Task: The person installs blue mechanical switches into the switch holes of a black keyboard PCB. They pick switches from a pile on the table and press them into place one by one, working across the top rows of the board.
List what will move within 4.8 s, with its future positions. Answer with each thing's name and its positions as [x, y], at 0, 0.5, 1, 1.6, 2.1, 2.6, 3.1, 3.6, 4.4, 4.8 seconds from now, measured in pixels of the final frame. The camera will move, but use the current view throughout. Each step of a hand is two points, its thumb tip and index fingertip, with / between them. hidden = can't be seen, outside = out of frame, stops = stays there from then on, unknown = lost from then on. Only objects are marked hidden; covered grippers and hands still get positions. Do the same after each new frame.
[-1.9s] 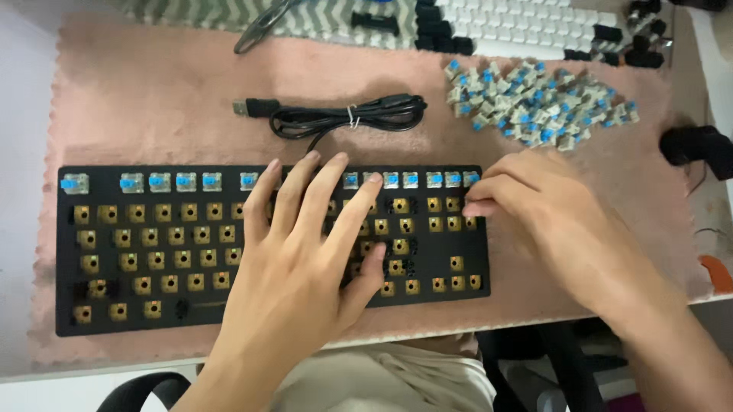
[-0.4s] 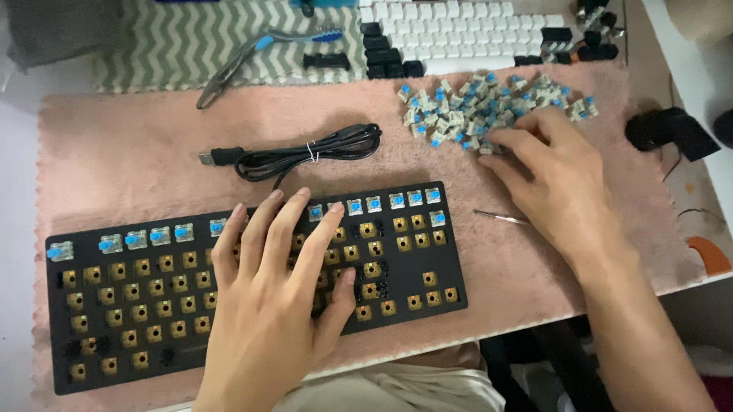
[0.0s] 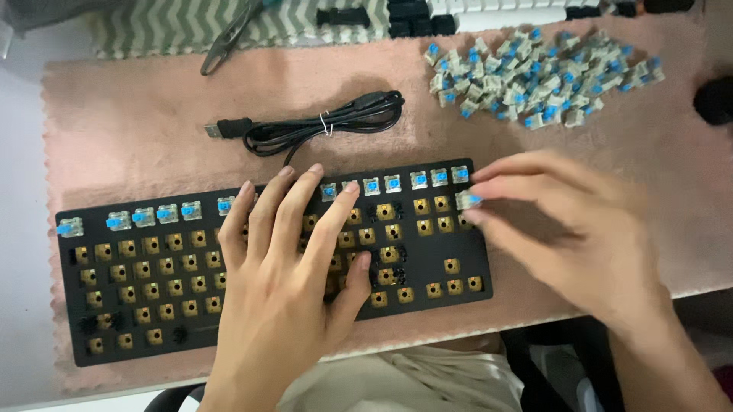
blue mechanical switch: [467, 200] [457, 223] [445, 206] stops
blue mechanical switch: hidden hidden hidden hidden [532, 123] [543, 127] [533, 179] [490, 217] [464, 223] [462, 221]
left hand: [361, 252]/[355, 192] [416, 252]/[413, 213] [438, 223]/[436, 197] [457, 246]/[453, 191] [468, 268]/[460, 202] [458, 262]/[445, 221] [454, 263]/[436, 212] stops
right hand: [472, 215]/[472, 196] [460, 241]/[466, 223] [458, 214]/[456, 198] [584, 123]/[571, 122] [535, 138]/[534, 116] [548, 135]/[553, 126] [534, 197]/[536, 172] [504, 237]/[486, 235] [489, 222]/[480, 235] [478, 227]/[473, 219]

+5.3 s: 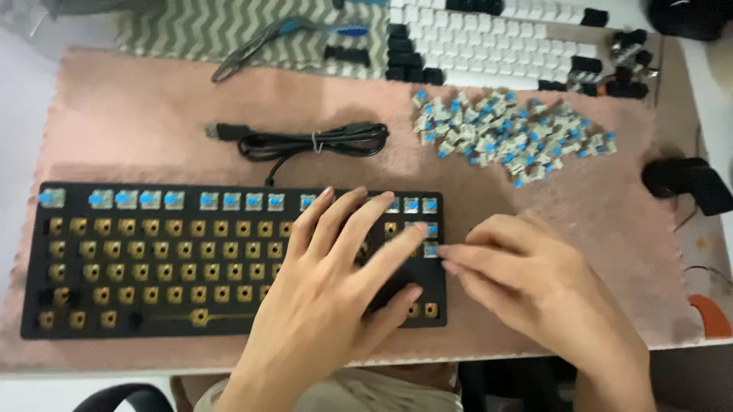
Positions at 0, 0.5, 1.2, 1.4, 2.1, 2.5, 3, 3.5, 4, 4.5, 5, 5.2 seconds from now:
blue mechanical switch: hidden [526, 180] [510, 219] [468, 221] [413, 250] stops
blue mechanical switch: hidden hidden hidden hidden hidden hidden hidden [536, 171] [511, 186] [410, 223] [393, 232] [392, 232]
left hand: [417, 282]/[424, 232] [426, 301]/[434, 258] [414, 292]/[403, 234] [412, 284]/[402, 227] [416, 287]/[402, 226] [416, 287]/[402, 227] [415, 285]/[407, 237] [418, 290]/[417, 255] [421, 291]/[413, 259] [385, 261]/[380, 234] [387, 262]/[371, 225] [386, 262]/[372, 226]
right hand: [458, 271]/[443, 258] [530, 191]/[538, 185] [527, 223]/[501, 209] [481, 233]/[468, 218] [423, 259]/[412, 246] [425, 257]/[416, 245] [422, 256]/[415, 248] [516, 180]/[531, 151] [511, 194]/[509, 180] [414, 237]/[411, 215] [398, 239]/[396, 230] [405, 240]/[390, 226]

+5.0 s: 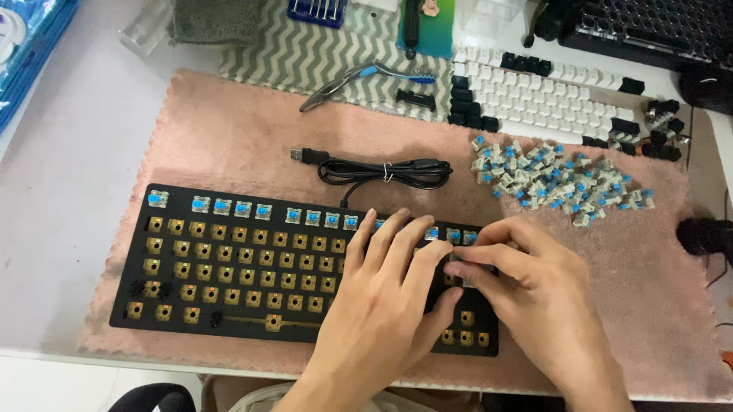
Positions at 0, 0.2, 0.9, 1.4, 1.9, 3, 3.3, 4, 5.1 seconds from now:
blue mechanical switch: hidden hidden hidden hidden [497, 194] [489, 263] [486, 271] [453, 276] [455, 275]
left hand: [456, 286]/[443, 250] [456, 285]/[443, 251] [456, 286]/[443, 258] [455, 290]/[457, 262] [460, 289]/[459, 264] [461, 289]/[455, 249] [462, 290]/[454, 245] [465, 300]/[460, 246] [470, 306]/[457, 287]
right hand: [457, 266]/[455, 258] [463, 268]/[449, 253] [464, 262]/[456, 255] [491, 236]/[485, 224] [509, 196]/[508, 193] [501, 286]/[519, 257] [496, 294]/[509, 269] [466, 288]/[468, 271] [538, 220]/[542, 207]

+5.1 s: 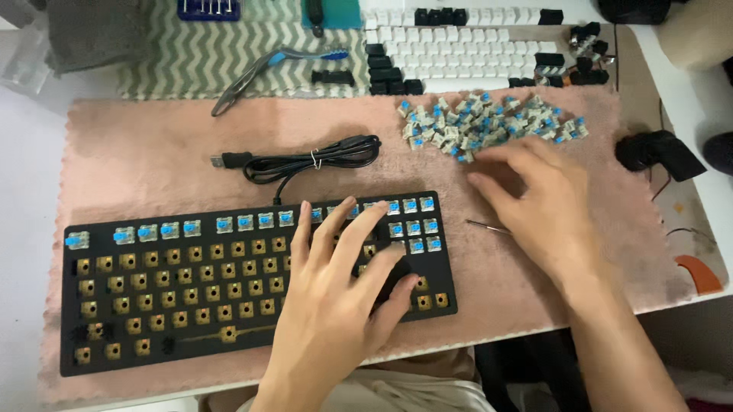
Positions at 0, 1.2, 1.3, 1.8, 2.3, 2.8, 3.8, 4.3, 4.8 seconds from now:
blue mechanical switch: [465, 157] [427, 283] stops
blue mechanical switch: hidden [520, 162] [520, 162] [520, 162] [520, 162] [520, 162] [452, 300] [446, 295] [443, 299]
left hand: [414, 275]/[398, 259] [383, 266]/[389, 259] [382, 265]/[388, 260] [393, 265]/[392, 255] [413, 273]/[394, 247] [427, 278]/[397, 247] [428, 278]/[393, 246] [423, 275]/[393, 244] [421, 273]/[389, 243]
right hand: [475, 174]/[477, 160] [440, 285]/[436, 274] [437, 286]/[435, 272] [438, 287]/[432, 273] [527, 225]/[523, 205] [525, 178]/[530, 152] [463, 314]/[472, 270] [462, 311]/[442, 293] [436, 313]/[453, 297]

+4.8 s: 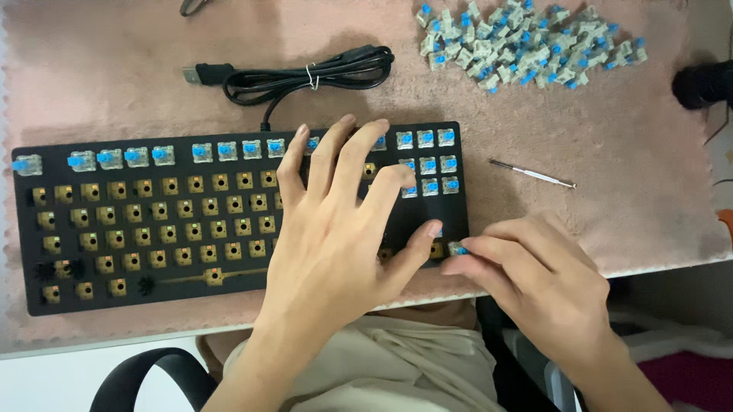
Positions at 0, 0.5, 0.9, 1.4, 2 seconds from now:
blue mechanical switch: hidden hidden hidden [500, 82] [529, 196]
left hand: [436, 219]/[399, 182] [431, 214]/[405, 184] [451, 245]/[409, 191] [465, 252]/[416, 184] [451, 239]/[413, 192]
right hand: [447, 264]/[467, 247] [449, 253]/[477, 265] [498, 178]/[490, 187] [502, 86]/[510, 79] [540, 224]/[535, 185]

